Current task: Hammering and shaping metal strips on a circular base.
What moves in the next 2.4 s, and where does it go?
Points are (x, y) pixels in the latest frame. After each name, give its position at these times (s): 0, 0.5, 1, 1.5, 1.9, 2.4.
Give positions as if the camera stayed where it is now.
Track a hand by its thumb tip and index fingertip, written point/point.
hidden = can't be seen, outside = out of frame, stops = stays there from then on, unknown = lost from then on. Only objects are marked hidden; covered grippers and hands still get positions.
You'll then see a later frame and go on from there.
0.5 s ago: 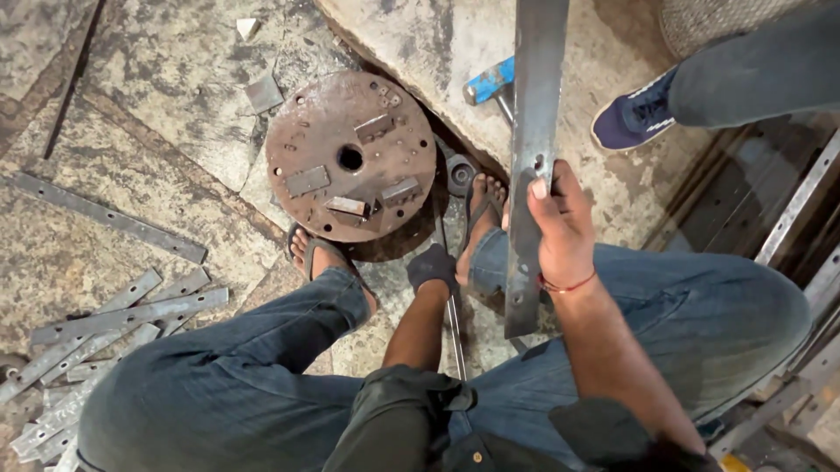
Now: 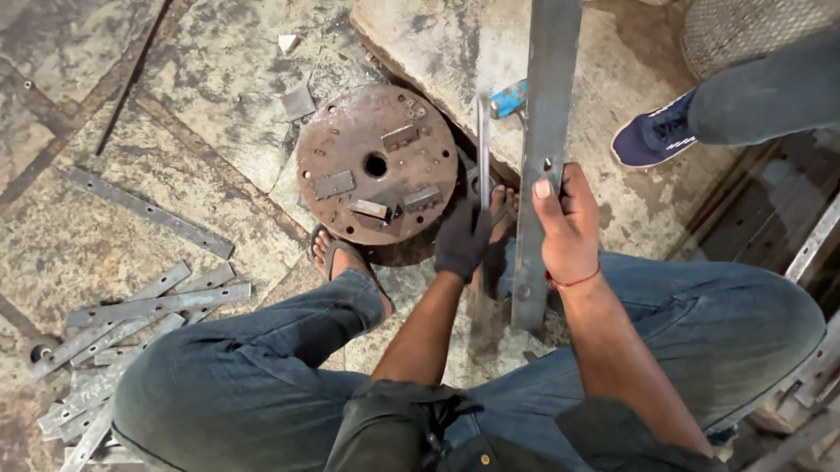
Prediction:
wide flat metal strip with holes: (543, 160) (515, 173) (509, 173) (508, 180) stops
left hand: (490, 212)/(482, 207) (471, 115)/(480, 120) stops
right hand: (541, 184)/(542, 190) (509, 183)/(514, 189) (504, 184)/(508, 189) (505, 186)/(504, 190) (503, 187)/(504, 190) (502, 185)/(500, 185)

